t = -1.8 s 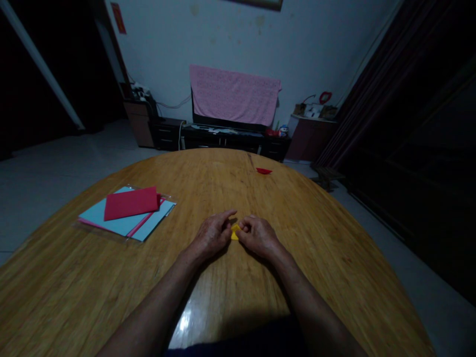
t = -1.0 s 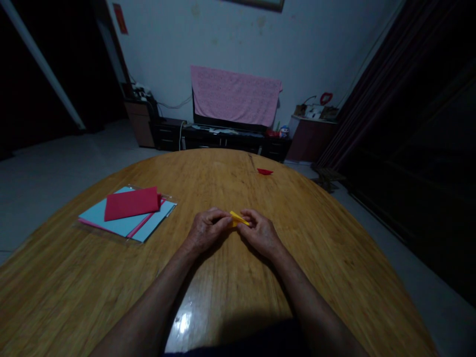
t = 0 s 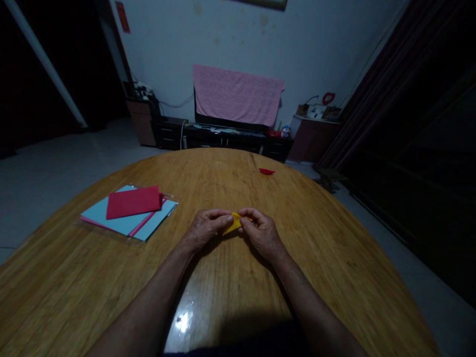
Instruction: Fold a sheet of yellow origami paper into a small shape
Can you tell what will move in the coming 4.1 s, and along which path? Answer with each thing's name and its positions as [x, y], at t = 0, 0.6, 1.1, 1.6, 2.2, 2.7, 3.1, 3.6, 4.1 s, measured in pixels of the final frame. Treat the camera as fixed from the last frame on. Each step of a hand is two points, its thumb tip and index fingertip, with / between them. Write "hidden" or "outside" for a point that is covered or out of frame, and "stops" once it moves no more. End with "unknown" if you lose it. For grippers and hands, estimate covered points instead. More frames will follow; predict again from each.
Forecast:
left hand: [234, 218]/[233, 217] [234, 219]/[231, 220] [234, 219]/[230, 223] [235, 220]/[232, 223] [230, 214]/[227, 220] stops
right hand: [241, 219]/[238, 215] [236, 220]/[235, 216] [235, 221]/[233, 219] [236, 221]/[234, 220] [236, 220]/[234, 216] [239, 218]/[234, 217] [240, 217]/[236, 218] [241, 217]/[237, 221] [232, 222]/[229, 224]

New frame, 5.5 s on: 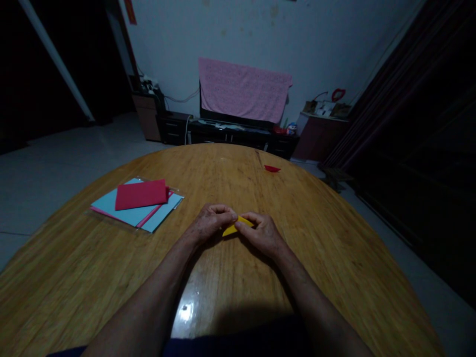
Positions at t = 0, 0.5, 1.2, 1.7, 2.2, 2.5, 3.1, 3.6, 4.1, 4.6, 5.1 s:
folded yellow origami paper: [236, 226] [242, 219] [242, 216] [241, 219] [244, 221] [243, 224] [245, 219] stops
left hand: [236, 216]/[234, 221] [236, 214]/[234, 222] [246, 220]/[236, 226] [246, 220]/[239, 226] [244, 219]/[239, 229] [243, 219]/[240, 226] [239, 221]/[235, 227] [244, 223]/[238, 225] [242, 224]/[238, 227] [244, 226]/[239, 229] [239, 224]/[235, 227]
right hand: [237, 223]/[234, 223] [245, 217]/[243, 219] [243, 217]/[241, 219] [246, 214]/[245, 217] [246, 215]/[246, 220] [245, 216]/[245, 220] [252, 212]/[251, 216] stops

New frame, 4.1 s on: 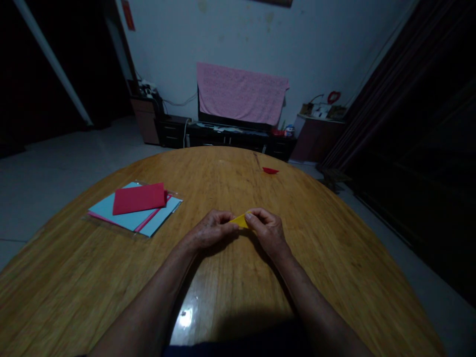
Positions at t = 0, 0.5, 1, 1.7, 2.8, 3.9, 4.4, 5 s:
left hand: [241, 226]/[237, 229] [243, 229]/[238, 232] [238, 226]/[234, 230] [237, 222]/[239, 219] [243, 225]/[245, 220] [241, 216]/[241, 222] [234, 216]/[239, 220] [235, 221]/[239, 228]
right hand: [247, 215]/[247, 219] [245, 216]/[245, 220] [247, 215]/[247, 219] [251, 211]/[250, 214] [247, 217]/[240, 215] [244, 213]/[247, 211] [237, 224]/[237, 212] [242, 225]/[236, 217]

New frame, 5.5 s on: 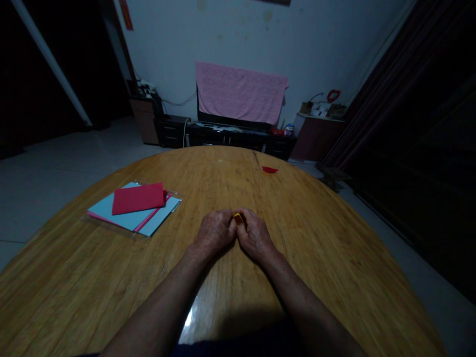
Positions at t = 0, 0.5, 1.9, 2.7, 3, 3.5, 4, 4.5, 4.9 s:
folded yellow origami paper: [237, 217] [237, 220] [234, 229] [235, 233] [235, 235] [237, 236] [235, 235] stops
left hand: [232, 219]/[235, 222] [231, 221]/[237, 218] [230, 224]/[232, 224] [227, 234]/[233, 230] [228, 237]/[234, 233] [230, 238]/[235, 236] [229, 238]/[234, 234] [229, 230]/[232, 230] [229, 230]/[233, 229]
right hand: [241, 224]/[234, 214] [238, 226]/[233, 212] [241, 229]/[235, 223] [243, 236]/[235, 230] [244, 238]/[235, 231] [244, 238]/[233, 233] [242, 238]/[232, 231] [241, 233]/[233, 232] [239, 233]/[237, 228]

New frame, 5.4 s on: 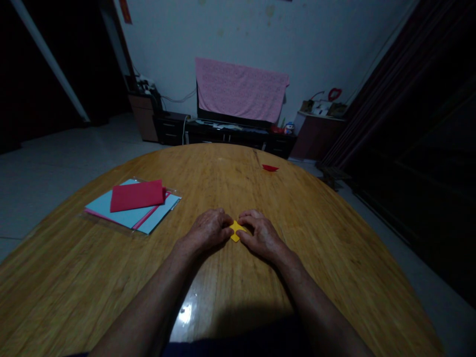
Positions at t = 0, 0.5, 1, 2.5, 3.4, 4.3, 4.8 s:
left hand: [231, 229]/[233, 226] [233, 232]/[229, 231] [233, 233]/[228, 231] [233, 233]/[229, 226] [223, 229]/[232, 232] [229, 236]/[234, 235] [235, 238]/[236, 237]
right hand: [239, 231]/[237, 226] [240, 224]/[240, 223] [238, 221]/[241, 222] [241, 227]/[238, 227] stops

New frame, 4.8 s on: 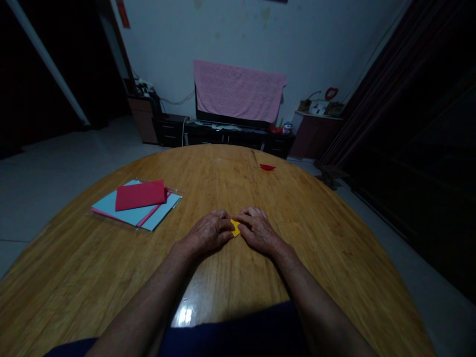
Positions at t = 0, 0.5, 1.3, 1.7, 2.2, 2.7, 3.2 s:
left hand: [233, 233]/[235, 233] [232, 234]/[234, 232] [233, 229]/[233, 230] [231, 226]/[230, 229] [228, 222]/[230, 224] [227, 223]/[229, 225] [229, 222]/[234, 218]
right hand: [241, 225]/[232, 219] [240, 232]/[232, 220] [240, 231]/[231, 221] [237, 229]/[231, 223] [239, 225]/[234, 225] [238, 224]/[238, 228] [238, 223]/[239, 228]

